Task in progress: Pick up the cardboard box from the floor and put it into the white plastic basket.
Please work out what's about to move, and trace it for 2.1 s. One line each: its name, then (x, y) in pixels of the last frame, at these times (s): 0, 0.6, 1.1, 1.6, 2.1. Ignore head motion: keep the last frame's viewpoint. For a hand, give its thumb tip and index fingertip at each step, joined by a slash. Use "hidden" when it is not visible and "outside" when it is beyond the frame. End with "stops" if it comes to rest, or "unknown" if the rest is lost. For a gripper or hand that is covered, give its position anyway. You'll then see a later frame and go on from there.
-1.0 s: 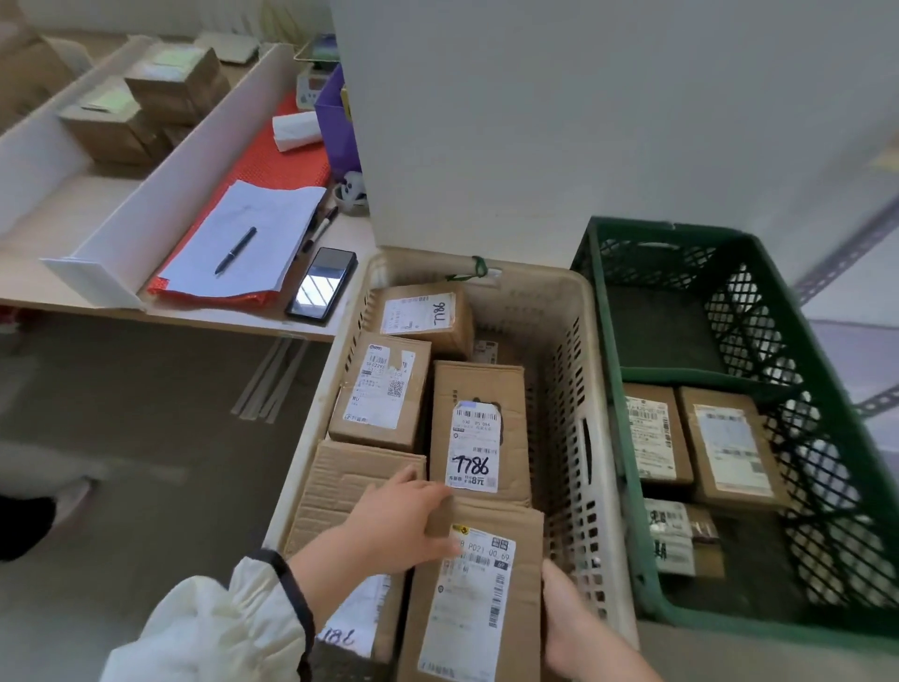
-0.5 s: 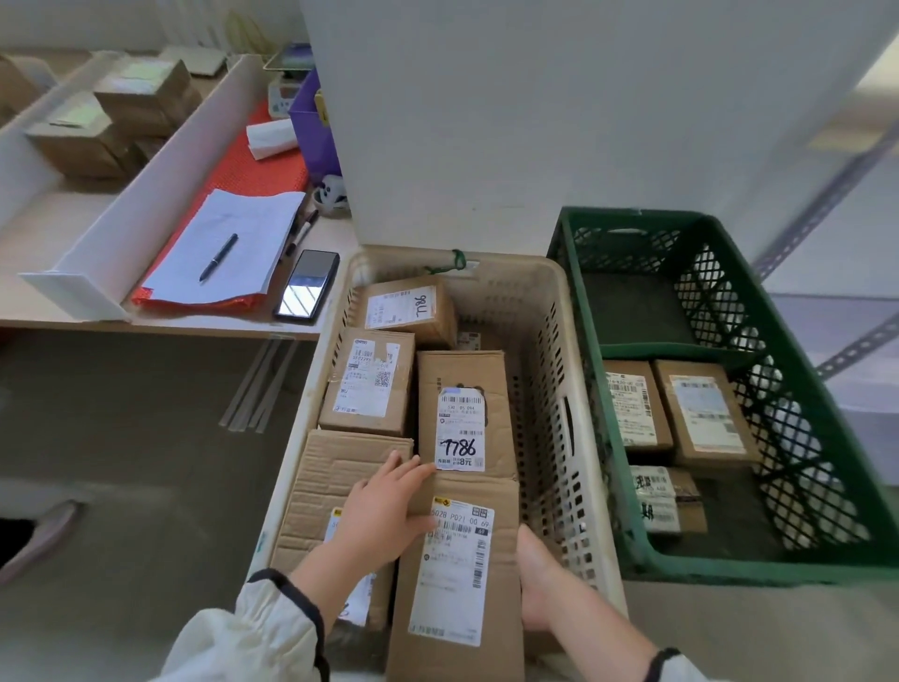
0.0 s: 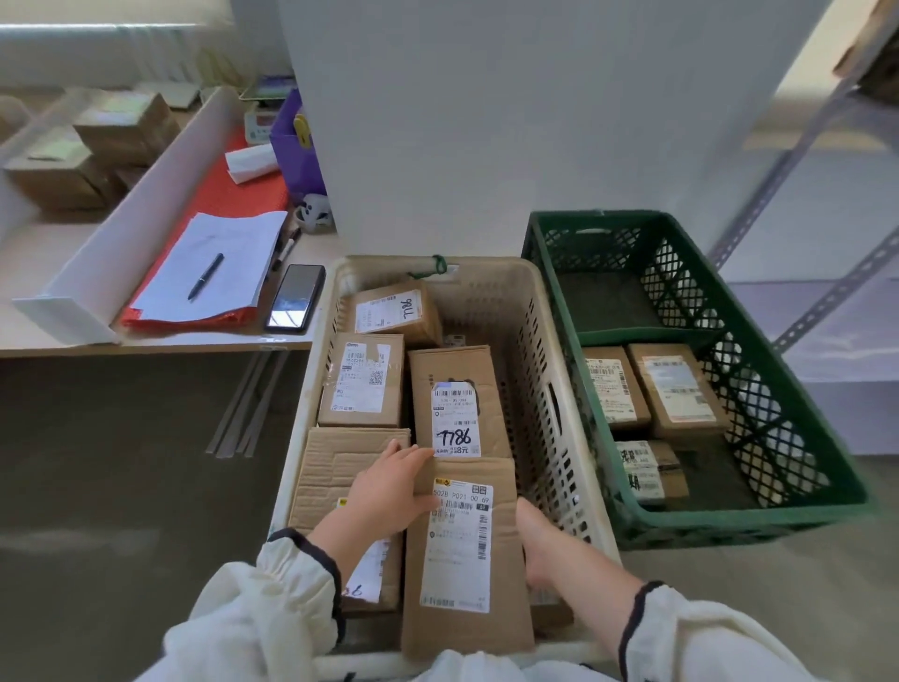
long cardboard box with a white and yellow shipping label: (466, 553) (466, 506) (466, 470) hidden hidden
left hand: (438, 494)/(431, 442) (638, 427)/(632, 401) (619, 427)/(619, 375) (626, 423)/(621, 370) (646, 404)/(627, 378)
right hand: (488, 497)/(466, 522) (679, 442)/(667, 445) (654, 455)/(646, 458) (685, 400)/(683, 367) (694, 399)/(691, 360)

